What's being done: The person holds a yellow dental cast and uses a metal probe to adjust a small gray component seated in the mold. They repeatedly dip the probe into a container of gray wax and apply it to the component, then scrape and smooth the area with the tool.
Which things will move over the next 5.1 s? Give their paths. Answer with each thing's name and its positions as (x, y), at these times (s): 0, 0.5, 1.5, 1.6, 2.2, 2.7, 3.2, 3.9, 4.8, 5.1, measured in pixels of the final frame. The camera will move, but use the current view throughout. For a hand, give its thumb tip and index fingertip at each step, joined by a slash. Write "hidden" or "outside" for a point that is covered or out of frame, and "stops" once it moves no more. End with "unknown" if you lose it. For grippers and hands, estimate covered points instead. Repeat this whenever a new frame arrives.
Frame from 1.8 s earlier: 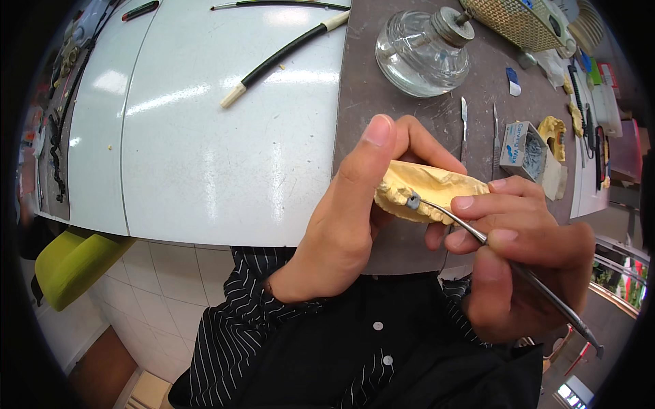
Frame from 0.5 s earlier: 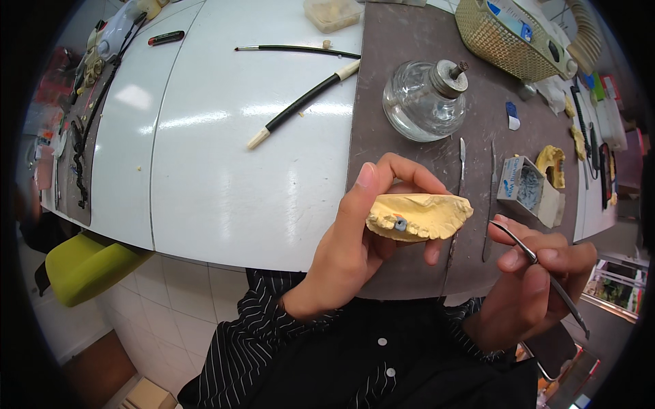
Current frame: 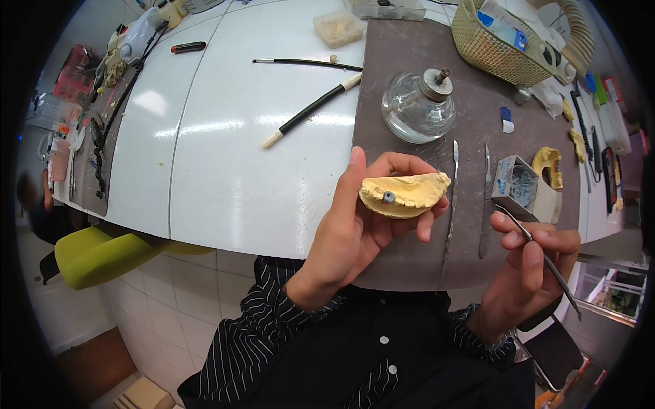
yellow dental cast with one gray tooth: (403, 194) (404, 201) (446, 212) (446, 212) (437, 207) (425, 209) (411, 194) (414, 214) (421, 226) (430, 210)
metal wax probe with curved tip: (543, 256) (552, 271) (528, 248) stops
left hand: (349, 145)/(430, 171) (344, 151)/(429, 177) (446, 296)/(420, 137) (444, 292)/(421, 137) (361, 219)/(439, 153) (328, 183)/(431, 171) (348, 178)/(425, 159) (345, 188)/(431, 184) (361, 185)/(435, 200) (365, 184)/(433, 184)
right hand: (537, 247)/(544, 231) (547, 257)/(554, 243) (517, 232)/(528, 221) stops

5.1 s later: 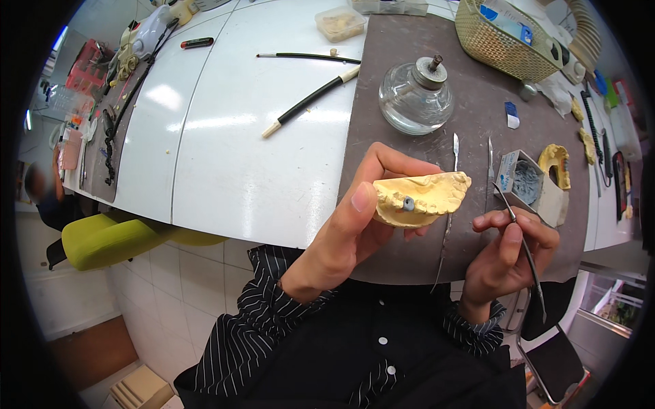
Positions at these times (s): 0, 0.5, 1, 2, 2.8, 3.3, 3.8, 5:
yellow dental cast with one gray tooth: (420, 198) (407, 198) (406, 196) (406, 201) (406, 193) (431, 193) (427, 209) (413, 228)
left hand: (346, 166)/(427, 175) (326, 159)/(423, 175) (342, 179)/(416, 167) (324, 186)/(415, 168) (344, 192)/(413, 160) (410, 262)/(407, 131) (420, 310)/(396, 126) (442, 276)/(376, 190)

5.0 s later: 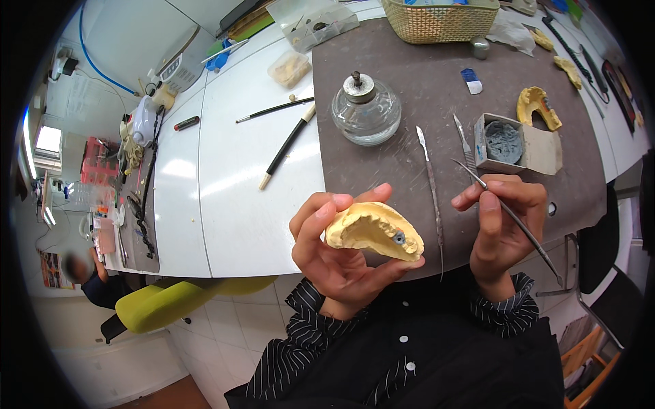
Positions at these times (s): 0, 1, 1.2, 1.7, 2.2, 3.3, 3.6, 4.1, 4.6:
yellow dental cast with one gray tooth: (376, 229) (372, 225) (374, 225) (374, 220) (373, 218) (368, 212) (364, 207) (348, 203) (323, 205)
metal wax probe with curved tip: (513, 216) (509, 226) (509, 230) (512, 245) (511, 243) (508, 243) (506, 246) (501, 250) (496, 251)
left hand: (430, 263)/(323, 210) (423, 262)/(303, 199) (424, 262)/(310, 197) (424, 261)/(319, 191) (425, 261)/(317, 186) (417, 252)/(307, 188) (409, 251)/(305, 181) (404, 250)/(288, 185) (366, 245)/(270, 194)
right hand: (486, 197)/(498, 185) (474, 204)/(492, 195) (472, 210)/(493, 199) (471, 221)/(498, 213) (480, 223)/(495, 213) (468, 216)/(488, 207) (464, 220)/(482, 211) (458, 222)/(471, 210) (456, 229)/(473, 216)

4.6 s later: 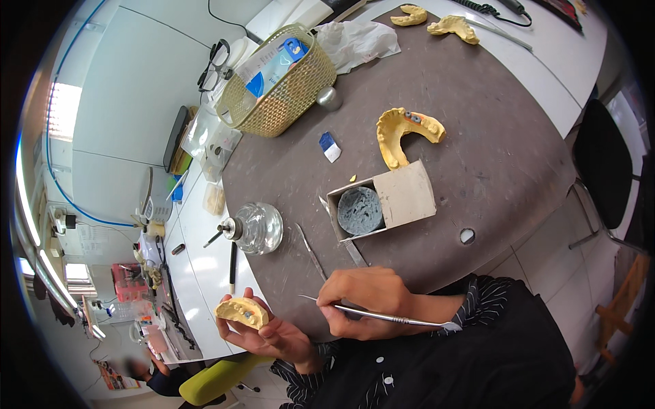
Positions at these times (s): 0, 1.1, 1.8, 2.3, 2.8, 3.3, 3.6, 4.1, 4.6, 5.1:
yellow dental cast with one gray tooth: (242, 312) (242, 315) (251, 311) (259, 325) (263, 324) (262, 325) (262, 325) (243, 317) (245, 311) (242, 311)
metal wax probe with curved tip: (379, 316) (377, 310) (377, 292) (374, 290) (372, 295) (371, 294) (371, 293) (289, 317) (282, 336) (257, 271)
left hand: (260, 335)/(219, 309) (260, 340)/(221, 309) (265, 346)/(233, 284) (305, 340)/(226, 324) (309, 333)/(230, 331) (310, 334)/(231, 331) (311, 337)/(228, 330) (267, 351)/(225, 293) (221, 327)/(248, 273) (222, 334)/(245, 276)
right hand: (329, 309)/(331, 300) (329, 301)/(330, 295) (348, 276)/(348, 270) (349, 274)/(350, 267) (348, 278)/(349, 272) (348, 277)/(349, 271) (348, 277)/(349, 270) (270, 304)/(283, 277) (271, 336)/(280, 308) (246, 260)/(249, 242)

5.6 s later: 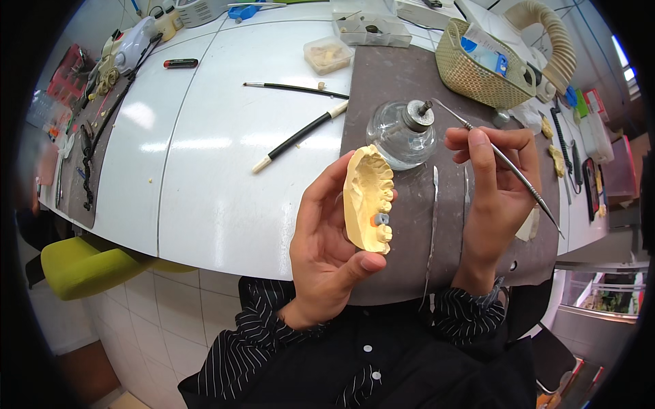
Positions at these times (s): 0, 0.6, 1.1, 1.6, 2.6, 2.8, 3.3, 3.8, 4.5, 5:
yellow dental cast with one gray tooth: (368, 199) (370, 211) (373, 228) (373, 237) (379, 242) (376, 252) (372, 241) stops
metal wax probe with curved tip: (505, 160) (502, 162) (506, 164) (505, 164) (535, 238) (496, 279) (556, 254) (560, 232) stops
left hand: (392, 265)/(337, 155) (415, 268)/(313, 158) (416, 282)/(321, 190) (416, 280)/(320, 215) (416, 279)/(322, 234) (418, 286)/(325, 247) (410, 292)/(306, 206) (415, 281)/(302, 202) stops
right hand: (481, 135)/(486, 135) (481, 135)/(485, 135) (484, 137)/(487, 137) (485, 138)/(488, 138) (522, 233)/(512, 198) (492, 274)/(494, 249) (552, 237)/(549, 234) (532, 219)/(532, 227) (541, 218)/(540, 224) (535, 219)/(534, 224)

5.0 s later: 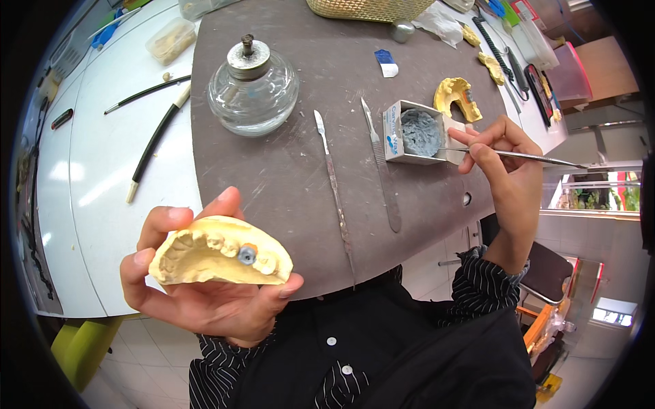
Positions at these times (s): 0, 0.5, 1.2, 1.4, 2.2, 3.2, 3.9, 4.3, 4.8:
yellow dental cast with one gray tooth: (220, 253) (219, 252) (219, 251) (219, 251) (219, 252) (229, 242) (253, 251) (254, 254) (250, 256)
metal wax probe with curved tip: (520, 155) (521, 157) (515, 159) (513, 159) (513, 157) (513, 161) (402, 303) (399, 310) (395, 312)
left hand: (301, 285)/(135, 234) (300, 287)/(135, 234) (300, 290)/(137, 237) (299, 288)/(136, 235) (297, 288)/(135, 236) (309, 280)/(142, 225) (333, 276)/(170, 261) (334, 278)/(172, 268) (329, 277)/(168, 270)
right hand: (478, 140)/(478, 147) (480, 144)/(483, 150) (477, 151)/(477, 151) (477, 149)/(476, 149) (476, 149)/(476, 149) (490, 147)/(488, 149) (381, 288)/(383, 266) (377, 291)/(380, 275) (372, 298)/(373, 279)

